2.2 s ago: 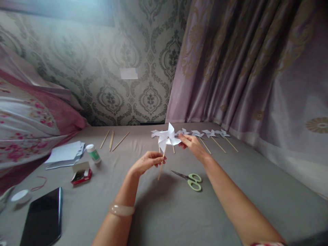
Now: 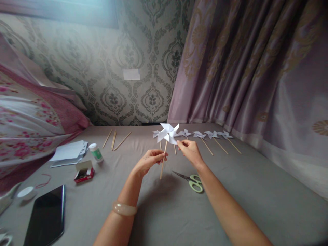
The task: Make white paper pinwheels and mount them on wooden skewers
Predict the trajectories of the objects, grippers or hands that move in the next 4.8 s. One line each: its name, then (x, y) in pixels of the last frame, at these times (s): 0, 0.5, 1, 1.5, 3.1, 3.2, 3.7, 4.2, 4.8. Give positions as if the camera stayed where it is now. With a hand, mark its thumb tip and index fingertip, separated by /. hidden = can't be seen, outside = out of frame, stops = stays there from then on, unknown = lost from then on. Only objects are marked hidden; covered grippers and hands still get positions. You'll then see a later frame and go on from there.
white paper pinwheel on a wooden skewer: (168, 135) (169, 136) (171, 139) (180, 142) hidden (238, 147) (241, 146) (238, 146) (234, 147)
left hand: (168, 155)/(169, 157) (169, 155)/(169, 158) (174, 156)/(175, 157) (183, 160)/(182, 162) (179, 161)/(177, 162) stops
right hand: (177, 141)/(176, 147) (170, 144)/(170, 153) (170, 164)/(170, 168) (179, 171)/(178, 173) unknown

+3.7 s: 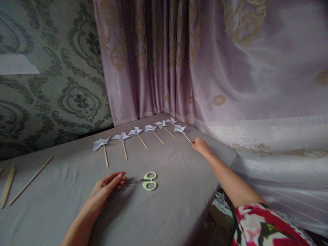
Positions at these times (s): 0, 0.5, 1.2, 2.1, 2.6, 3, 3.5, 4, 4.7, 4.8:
left hand: (124, 173)/(126, 173) (124, 174)/(126, 173) (125, 175)/(127, 174) (127, 175)/(128, 174) (127, 175)/(129, 175) (127, 175)/(128, 175) (123, 174)/(124, 176) (120, 175)/(122, 176) (112, 172)/(104, 192) (110, 173)/(102, 191)

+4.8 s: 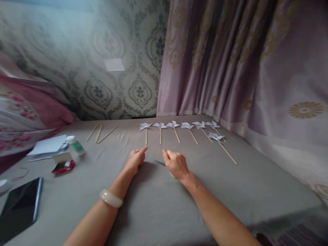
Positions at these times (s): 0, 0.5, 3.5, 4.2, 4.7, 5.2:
scissors with light green handles: (162, 163) (162, 163) (167, 160) (169, 158) (173, 153) (162, 151)
square sheet of white paper: hidden hidden hidden hidden (129, 132) (154, 143)
left hand: (148, 146)/(140, 156) (140, 147)/(140, 159) unknown
right hand: (164, 151)/(165, 159) (169, 163)/(173, 167) (166, 169)/(175, 171) (166, 164)/(170, 168) (163, 151)/(170, 156) (156, 155)/(161, 159)

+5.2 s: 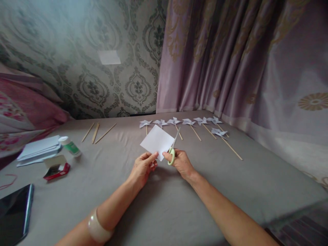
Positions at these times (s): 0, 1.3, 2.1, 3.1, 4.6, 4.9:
scissors with light green handles: (172, 150) (169, 156) (162, 165) (160, 169) (161, 166) (161, 165)
square sheet of white paper: (157, 141) (139, 139) (136, 136) (142, 137) (145, 136) (145, 136)
left hand: (160, 153)/(154, 158) (147, 148)/(143, 152) (144, 146)/(141, 150) (150, 147)/(147, 150) (152, 147)/(150, 150) (152, 147)/(149, 151)
right hand: (161, 154)/(166, 158) (165, 164)/(172, 167) (154, 171)/(164, 178) (152, 175)/(164, 180) (153, 174)/(164, 179) (154, 173)/(165, 179)

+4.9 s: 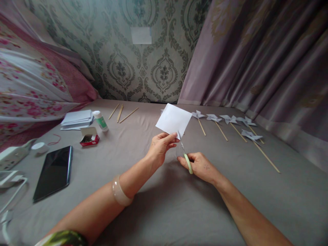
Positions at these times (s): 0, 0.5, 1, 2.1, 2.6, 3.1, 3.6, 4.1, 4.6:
scissors with light green handles: (185, 154) (186, 153) (185, 153) (183, 156) (184, 153) (187, 148) (194, 144) (207, 140) (206, 140)
square sheet of white paper: (174, 121) (177, 124) (176, 126) (173, 126) (175, 137) (179, 135) (169, 122) (179, 131) (182, 133)
left hand: (179, 134)/(175, 137) (182, 137)/(178, 140) (181, 136)/(178, 136) (171, 132)/(169, 130) (175, 144)/(174, 140) (182, 143)/(180, 139) (169, 130)/(166, 126) (177, 134)/(174, 134) (175, 128)/(177, 132)
right hand: (177, 160)/(187, 168) (177, 159)/(187, 167) (177, 158)/(187, 168) (182, 151)/(186, 161) (183, 149)/(184, 165) (185, 147)/(187, 151) (192, 151)/(188, 150) (198, 138)/(196, 146) (192, 143)/(194, 146)

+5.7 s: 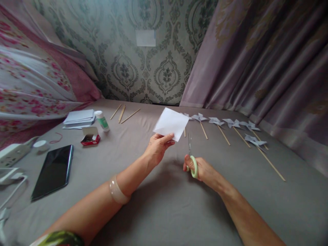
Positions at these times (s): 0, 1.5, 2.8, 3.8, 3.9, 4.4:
square sheet of white paper: (171, 124) (176, 127) (177, 128) (176, 129) (176, 129) (169, 124)
left hand: (177, 135)/(173, 133) (181, 138)/(177, 135) (183, 140)/(180, 138) (181, 137)/(178, 137) (181, 137)/(178, 138) (171, 131)/(167, 130)
right hand: (183, 155)/(185, 173) (176, 165)/(188, 176) (175, 164)/(190, 174) stops

